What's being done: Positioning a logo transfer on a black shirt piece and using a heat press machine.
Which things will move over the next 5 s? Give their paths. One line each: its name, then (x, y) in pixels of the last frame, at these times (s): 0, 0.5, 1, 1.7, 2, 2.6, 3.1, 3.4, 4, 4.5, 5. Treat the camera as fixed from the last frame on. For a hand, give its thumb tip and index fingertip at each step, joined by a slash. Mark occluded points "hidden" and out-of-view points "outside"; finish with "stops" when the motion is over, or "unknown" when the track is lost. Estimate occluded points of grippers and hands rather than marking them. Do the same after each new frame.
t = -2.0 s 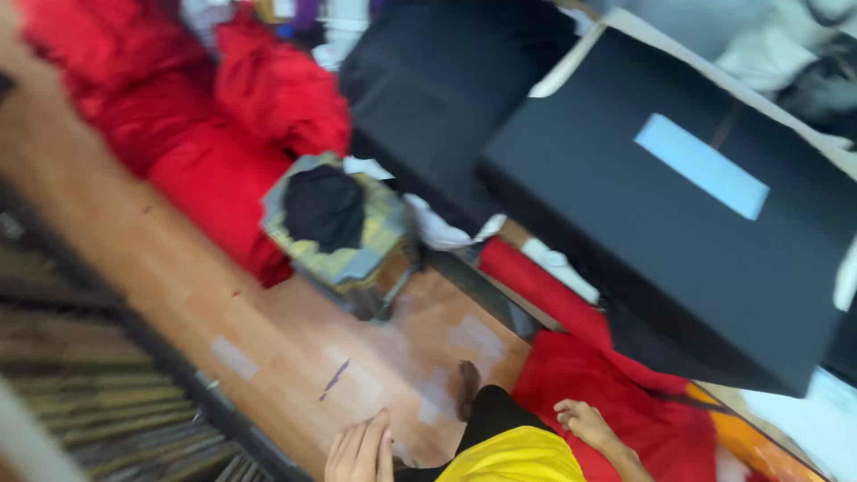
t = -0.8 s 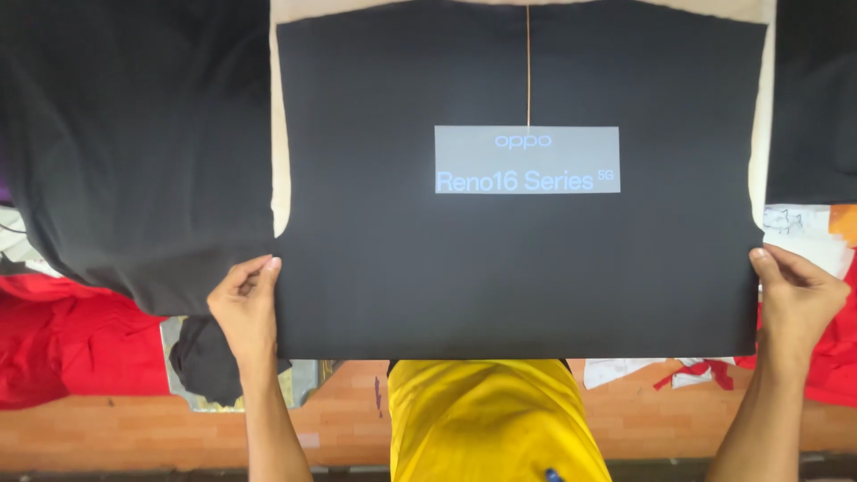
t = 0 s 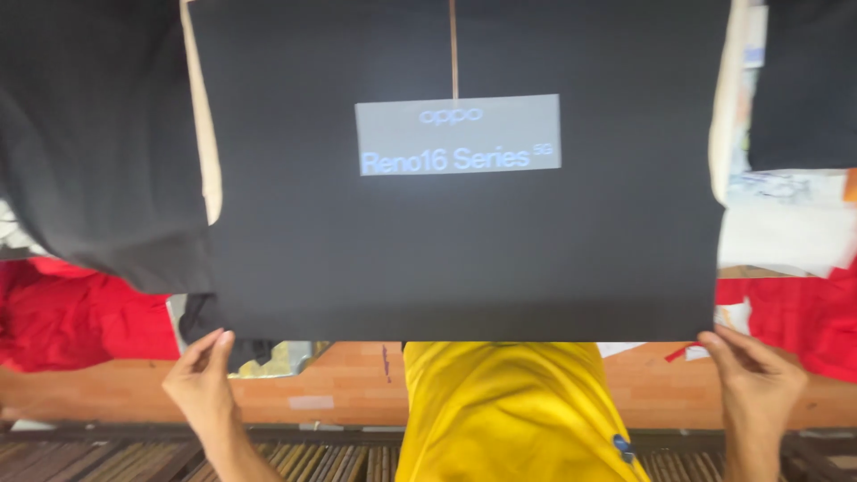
OPPO logo transfer sheet: (458, 135) (458, 135) (458, 135) (458, 126) (460, 125) (458, 124) (452, 116) (453, 115) (442, 114) (434, 104) (405, 92)
left hand: (226, 337)/(214, 328) (231, 334)/(224, 327) (188, 318)/(180, 313) (367, 152)/(359, 133) (370, 153)/(361, 133) (366, 152)/(356, 130) (459, 146)/(461, 114) (455, 151)/(461, 115) (453, 144)/(457, 113) (447, 140)/(443, 105) (401, 154)/(378, 113)
right hand: (700, 339)/(714, 330) (732, 341)/(739, 338) (774, 316)/(764, 308) (572, 146)/(568, 129) (563, 145)/(562, 128) (568, 140)/(564, 123) (529, 60)/(514, 42) (510, 40)/(496, 30) (493, 45)/(488, 30) (525, 59)/(527, 34) (588, 76)/(614, 28)

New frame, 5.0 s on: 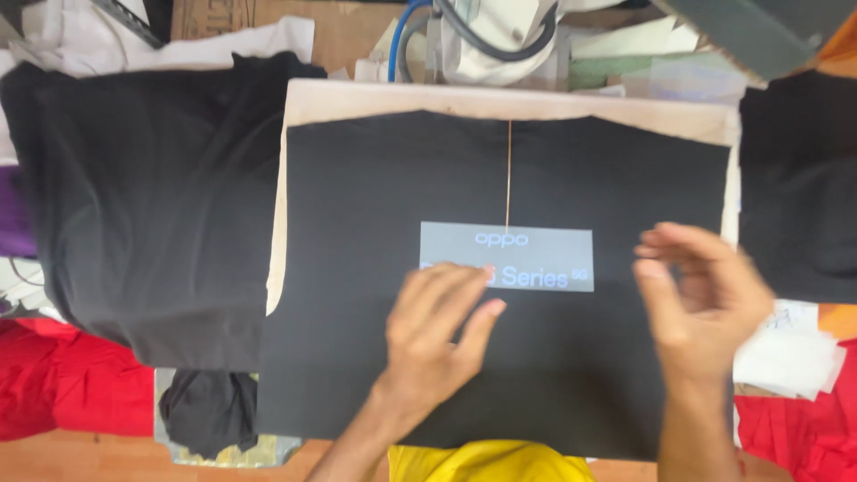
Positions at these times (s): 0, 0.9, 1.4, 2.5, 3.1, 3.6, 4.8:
thin wooden stick: (509, 174) (509, 173) (513, 154) hidden hidden hidden hidden
left hand: (496, 303)/(485, 272) (509, 297)/(511, 262) (508, 294)/(512, 265) (415, 286)/(415, 276) (327, 285)/(281, 251) (322, 286)/(284, 250) unknown
right hand: (646, 257)/(668, 228) (508, 185)/(519, 184) (517, 169)/(523, 174) (746, 259)/(749, 260) (675, 302)/(729, 264) (680, 300)/(735, 260) unknown

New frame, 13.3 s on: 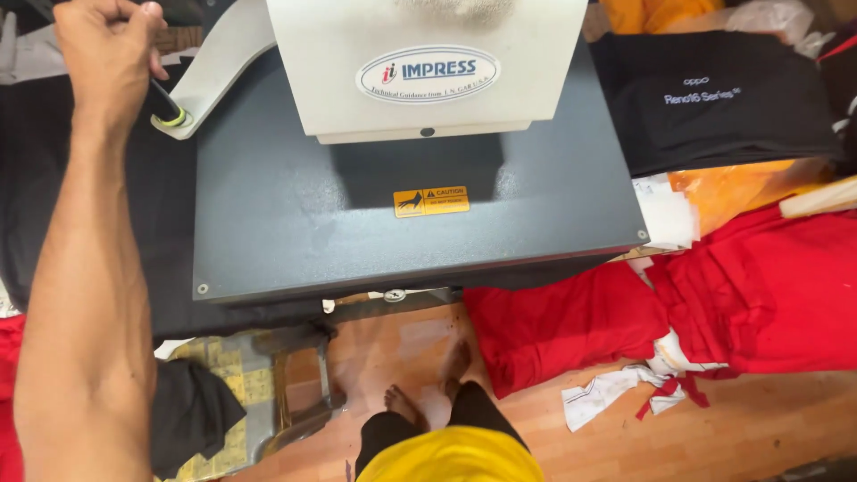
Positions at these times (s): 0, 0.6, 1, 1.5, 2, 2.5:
heat press swing head: (422, 147) (418, 142) (401, 152) (396, 161) (393, 163) (372, 147)
left hand: (152, 19)/(163, 38) outside/(141, 19) outside/(133, 21) (110, 3)/(128, 33) (118, 17)/(132, 42) (134, 40)/(142, 58)

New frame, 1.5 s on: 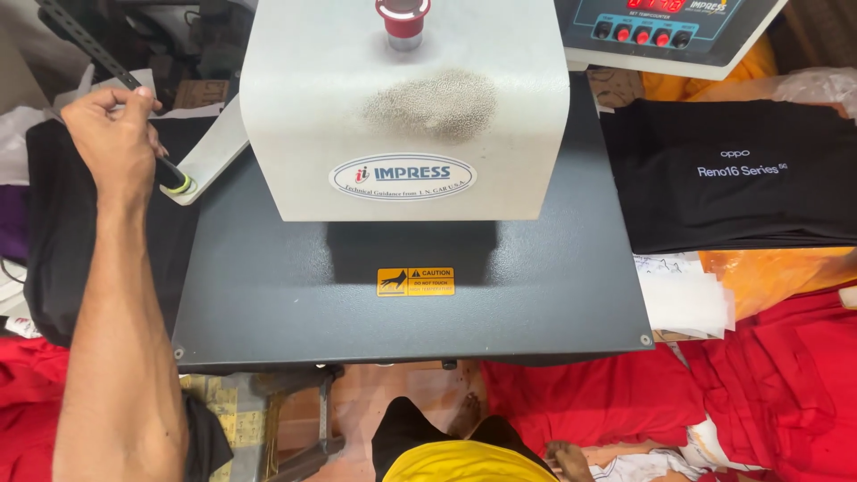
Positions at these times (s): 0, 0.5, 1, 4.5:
heat press swing head: (412, 214) (409, 216) (391, 199) (566, 10)
left hand: (146, 88)/(159, 112) (153, 97)/(162, 117) (164, 117)/(170, 131) (646, 215)/(649, 217)
right hand: (553, 448)/(543, 443) (550, 436)/(543, 429) outside (845, 365)/(837, 348)

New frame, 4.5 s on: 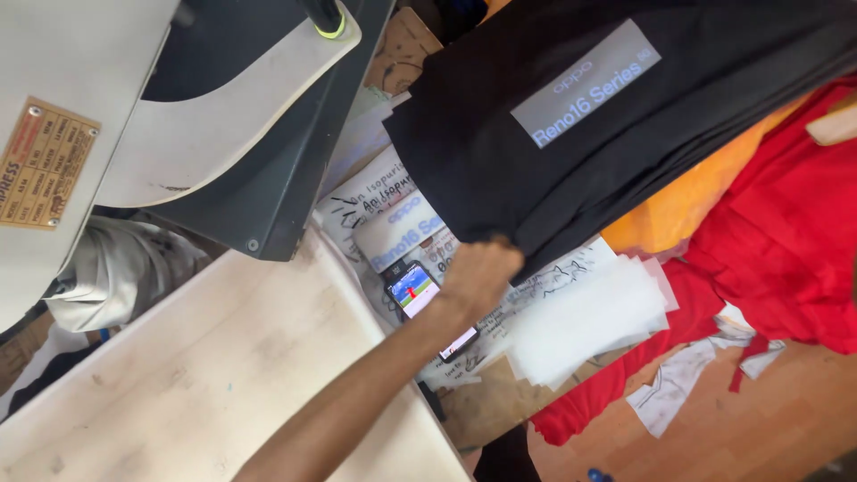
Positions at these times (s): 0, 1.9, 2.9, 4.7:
black shirt piece: (576, 134) hidden hidden (183, 443)
left hand: (499, 272)/(505, 270) outside outside outside
right hand: (854, 305)/(836, 270) outside outside unknown

